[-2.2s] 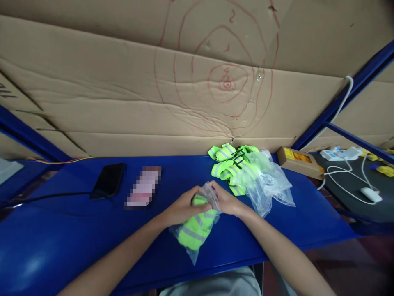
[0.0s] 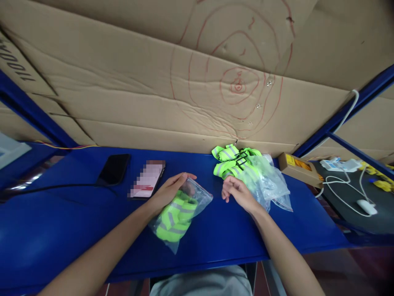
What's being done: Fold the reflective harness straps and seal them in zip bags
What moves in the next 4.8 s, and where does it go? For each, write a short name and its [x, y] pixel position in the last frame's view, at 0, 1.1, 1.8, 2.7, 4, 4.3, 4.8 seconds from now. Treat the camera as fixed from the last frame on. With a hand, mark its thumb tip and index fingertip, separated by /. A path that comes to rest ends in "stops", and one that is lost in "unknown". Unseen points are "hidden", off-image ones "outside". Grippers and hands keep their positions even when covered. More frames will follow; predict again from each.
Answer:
zip bag with folded reflective harness: [179, 215] [199, 212] [192, 209] [190, 212] [197, 225] [198, 227] [201, 229]
left hand: [190, 174]/[197, 178] [203, 191]/[207, 189] [194, 177]/[198, 178] [196, 178]/[193, 186] [206, 188]/[205, 194] [207, 191]/[208, 197] [207, 193]/[208, 197]
right hand: [220, 185]/[221, 190] [226, 187]/[221, 188] [220, 188]/[217, 191] [213, 193]/[216, 197] [211, 198]/[214, 199] [209, 196]/[213, 199] [209, 195]/[212, 200]

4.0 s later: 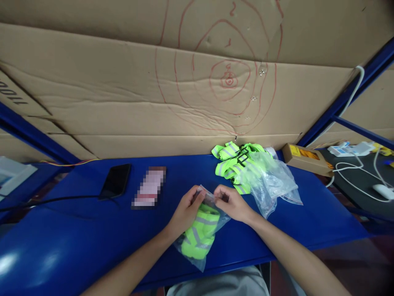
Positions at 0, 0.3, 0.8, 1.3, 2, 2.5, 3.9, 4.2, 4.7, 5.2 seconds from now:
zip bag with folded reflective harness: [201, 230] [202, 232] [205, 234] [197, 213] [192, 176] [196, 179] [198, 166] stops
neon reflective harness with black buckle: [236, 169] [236, 169] [236, 169] [236, 169] [236, 169] [236, 169] [236, 169] [241, 171] [233, 177] [221, 196]
bunch of empty clear zip bags: [268, 181] [268, 181] [268, 181] [268, 181] [268, 181] [268, 181] [270, 163] [272, 166] [281, 165] [277, 169]
empty clear zip bag: [292, 195] [292, 195] [292, 195] [292, 195] [292, 195] [292, 195] [311, 200] [324, 198] stops
left hand: [207, 191]/[207, 197] [209, 194]/[210, 200] [209, 196]/[211, 199] [190, 177]/[191, 180] [179, 154]/[179, 159] [191, 156]/[189, 158] [210, 208]/[219, 193] [238, 178]/[242, 160] [212, 162]/[216, 158] [209, 200]/[207, 182]
right hand: [214, 201]/[217, 201] [212, 199]/[216, 201] [211, 198]/[215, 203] [227, 181]/[222, 183] [217, 191]/[213, 185] [215, 197]/[211, 191] [266, 167]/[277, 150] [253, 177]/[260, 158] [256, 177]/[262, 160] [222, 189]/[221, 176]

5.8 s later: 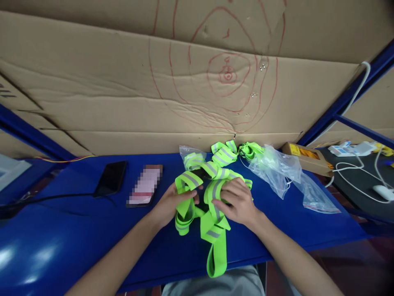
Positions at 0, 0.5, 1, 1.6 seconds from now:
neon reflective harness with black buckle: [208, 201] [203, 195] [204, 213] [208, 208]
left hand: [199, 194]/[200, 189] [175, 194]/[194, 201] [186, 231]/[191, 244] [205, 201]/[213, 188]
right hand: [213, 202]/[219, 202] [228, 177]/[238, 159] [210, 206]/[207, 184] [212, 201]/[210, 174]

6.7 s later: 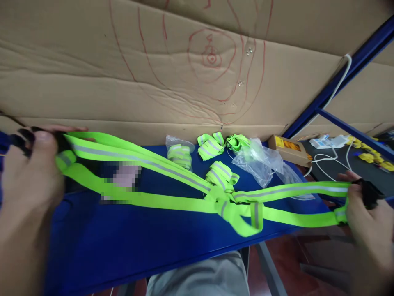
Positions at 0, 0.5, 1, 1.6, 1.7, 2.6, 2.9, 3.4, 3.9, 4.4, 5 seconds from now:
neon reflective harness with black buckle: [217, 201] [209, 213] [207, 210] [205, 205] [204, 205] [204, 195] [202, 196] [202, 196] [205, 201] [207, 197] [210, 195]
left hand: [46, 131]/[75, 131] [187, 187]/[198, 168] [181, 185]/[195, 163] [191, 197]/[188, 150] [189, 200]/[191, 153] [204, 160]/[201, 143] [191, 147]/[189, 127] [201, 155]/[201, 141] [211, 175]/[210, 159] [218, 185]/[222, 167] [206, 170]/[206, 165]
right hand: [354, 186]/[347, 174] [210, 186]/[195, 165] [212, 177]/[197, 165] [214, 179]/[202, 154] [207, 179]/[202, 144] [195, 137]/[197, 111] [196, 152]/[186, 115] [189, 155]/[192, 106] [199, 165]/[191, 144] [205, 148]/[203, 129] [207, 143]/[201, 126]

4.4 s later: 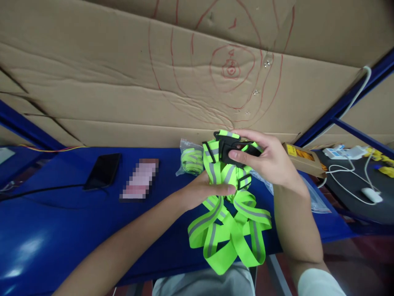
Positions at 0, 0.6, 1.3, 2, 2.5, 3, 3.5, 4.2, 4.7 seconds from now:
neon reflective harness with black buckle: [228, 201] [229, 199] [228, 201] [229, 198] [222, 200] [225, 202] [225, 199] [225, 188] [221, 190]
left hand: [239, 191]/[239, 172] [223, 175]/[221, 170] [229, 170]/[226, 166] [240, 190]/[243, 178] [221, 158]/[235, 160] [229, 169]/[231, 161] [231, 173]/[240, 169] [234, 189]/[236, 178] [230, 180]/[236, 185]
right hand: [228, 154]/[225, 136] [230, 149]/[224, 133] [218, 142]/[214, 131] [231, 148]/[223, 135] [233, 156]/[212, 153] [228, 166]/[218, 138] [218, 152]/[213, 138] [229, 144]/[224, 133] [226, 160]/[210, 152]

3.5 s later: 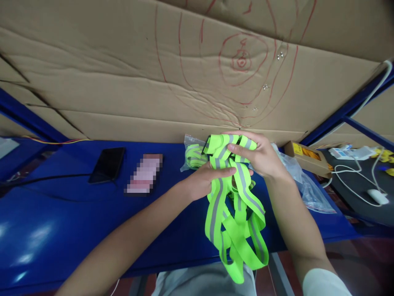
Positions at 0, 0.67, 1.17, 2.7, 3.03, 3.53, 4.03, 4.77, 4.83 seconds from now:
neon reflective harness with black buckle: [234, 197] [234, 186] [231, 189] [211, 175] [208, 152] [191, 143] [198, 145] [193, 141] [190, 138]
left hand: [241, 171]/[248, 167] [242, 187]/[244, 176] [240, 178]/[245, 184] [221, 152]/[228, 144] [212, 136]/[217, 126] [186, 123]/[199, 120] [193, 124]/[204, 121] [187, 123]/[200, 114] [181, 119]/[197, 110]
right hand: [228, 149]/[222, 135] [241, 141]/[234, 129] [236, 157]/[220, 149] [219, 174]/[206, 158] [236, 137]/[237, 127] [204, 184]/[205, 164] unknown

